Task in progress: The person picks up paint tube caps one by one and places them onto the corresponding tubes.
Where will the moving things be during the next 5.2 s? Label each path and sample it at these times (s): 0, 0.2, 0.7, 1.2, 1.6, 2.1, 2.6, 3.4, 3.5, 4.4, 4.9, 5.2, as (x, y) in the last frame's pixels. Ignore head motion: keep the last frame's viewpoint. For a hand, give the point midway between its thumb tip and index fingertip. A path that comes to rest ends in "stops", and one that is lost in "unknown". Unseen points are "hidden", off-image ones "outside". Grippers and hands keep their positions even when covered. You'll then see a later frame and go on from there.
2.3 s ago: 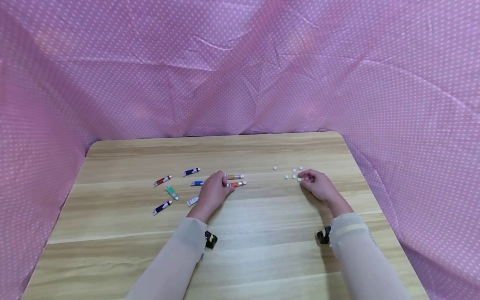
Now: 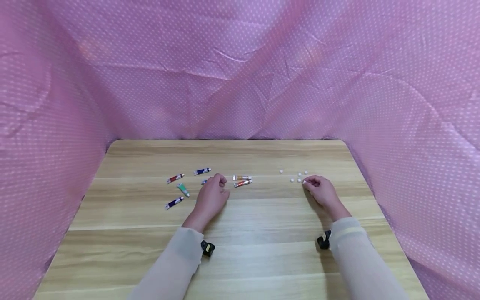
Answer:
white paint tube: (207, 197) (207, 197) (207, 197) (207, 197) (206, 199) (206, 199) (205, 198) (206, 198) (206, 197) (218, 198) (226, 204) (229, 206)
small white tube cap: (304, 182) (306, 182) (314, 183) (320, 184) (321, 188) (316, 195) (311, 195) (306, 197) (305, 198) (291, 197) (285, 199) (282, 200)
left hand: (225, 187) (220, 188) (210, 193) (200, 198) (195, 201) (197, 200) (200, 200) (200, 199) (201, 198) (214, 201) (221, 206) (224, 207)
right hand: (301, 182) (302, 182) (309, 183) (314, 182) (315, 186) (312, 194) (309, 196) (302, 198) (301, 197) (287, 197) (281, 200) (278, 200)

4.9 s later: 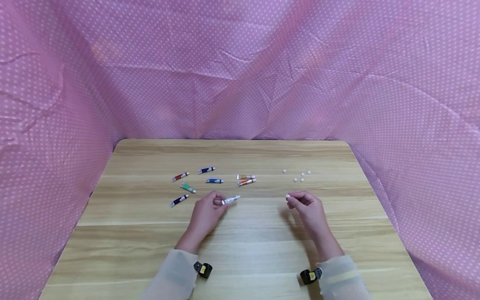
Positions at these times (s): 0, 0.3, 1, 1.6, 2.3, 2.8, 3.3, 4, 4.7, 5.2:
white paint tube: (230, 200) (234, 202) (241, 205) (248, 207) stops
small white tube cap: (288, 196) (284, 196) (271, 201) (264, 204) stops
left hand: (225, 202) (228, 203) (235, 205) (241, 209) stops
right hand: (284, 197) (280, 197) (268, 201) (261, 204) stops

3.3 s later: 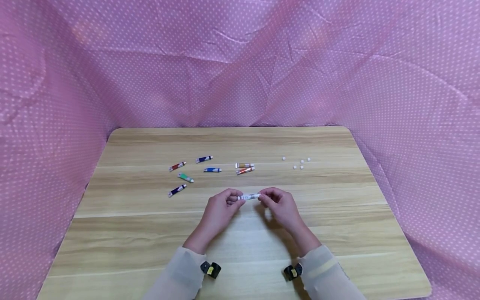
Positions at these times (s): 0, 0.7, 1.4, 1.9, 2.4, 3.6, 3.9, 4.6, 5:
white paint tube: (248, 197) (250, 198) (249, 197) (249, 197) (250, 199) (254, 196) (254, 194) (247, 189) (247, 185)
small white tube cap: (259, 195) (261, 198) (261, 197) (261, 196) (261, 198) (264, 196) (264, 193) (256, 189) (255, 185)
left hand: (241, 198) (243, 199) (242, 198) (242, 197) (243, 199) (247, 198) (247, 195) (241, 192) (240, 186)
right hand: (256, 196) (258, 198) (258, 194) (258, 197) (257, 197) (261, 196) (261, 193) (283, 179) (297, 171)

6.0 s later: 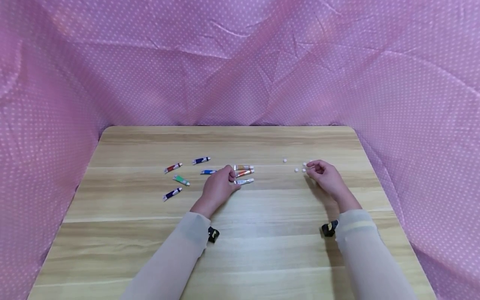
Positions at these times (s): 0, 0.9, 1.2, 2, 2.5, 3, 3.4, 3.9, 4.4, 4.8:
small white tube cap: (304, 170) (304, 170) (304, 170) (305, 169) (305, 169) (305, 169) (306, 170) (308, 169) (312, 168) (316, 170)
left hand: (235, 183) (217, 181) (195, 180) (165, 188) (166, 191) (168, 193) stops
right hand: (303, 169) (301, 168) (300, 168) (301, 170) (301, 169) (302, 169) (302, 169) (304, 169) (308, 166) (314, 166)

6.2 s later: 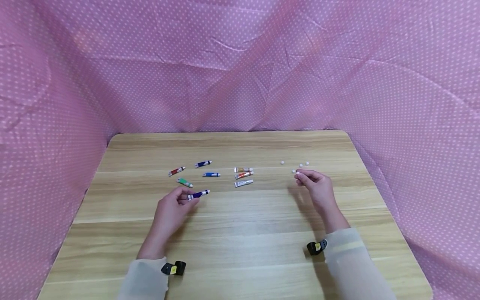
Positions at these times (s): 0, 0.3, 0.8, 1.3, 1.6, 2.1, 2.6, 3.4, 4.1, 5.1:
purple paint tube: (198, 195) (203, 194) (215, 193) (228, 193) (233, 193) (238, 193) (241, 196) stops
small white tube cap: (297, 173) (292, 174) (284, 179) (274, 185) (268, 187) (257, 193) stops
left hand: (194, 197) (198, 195) (209, 194) (223, 194) (227, 194) (232, 194) (235, 198) stops
right hand: (293, 172) (288, 173) (280, 178) (270, 185) (264, 187) (253, 193) (249, 195) (251, 197) (257, 195) (252, 197)

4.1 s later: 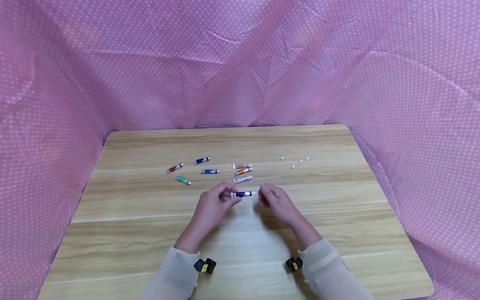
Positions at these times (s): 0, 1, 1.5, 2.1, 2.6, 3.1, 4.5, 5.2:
left hand: (236, 195) (236, 195) (237, 198) (240, 199) (241, 197) (243, 197) (238, 195) (227, 184)
right hand: (257, 192) (252, 194) (251, 194) (253, 195) (255, 192) (261, 190) (304, 161) (310, 156)

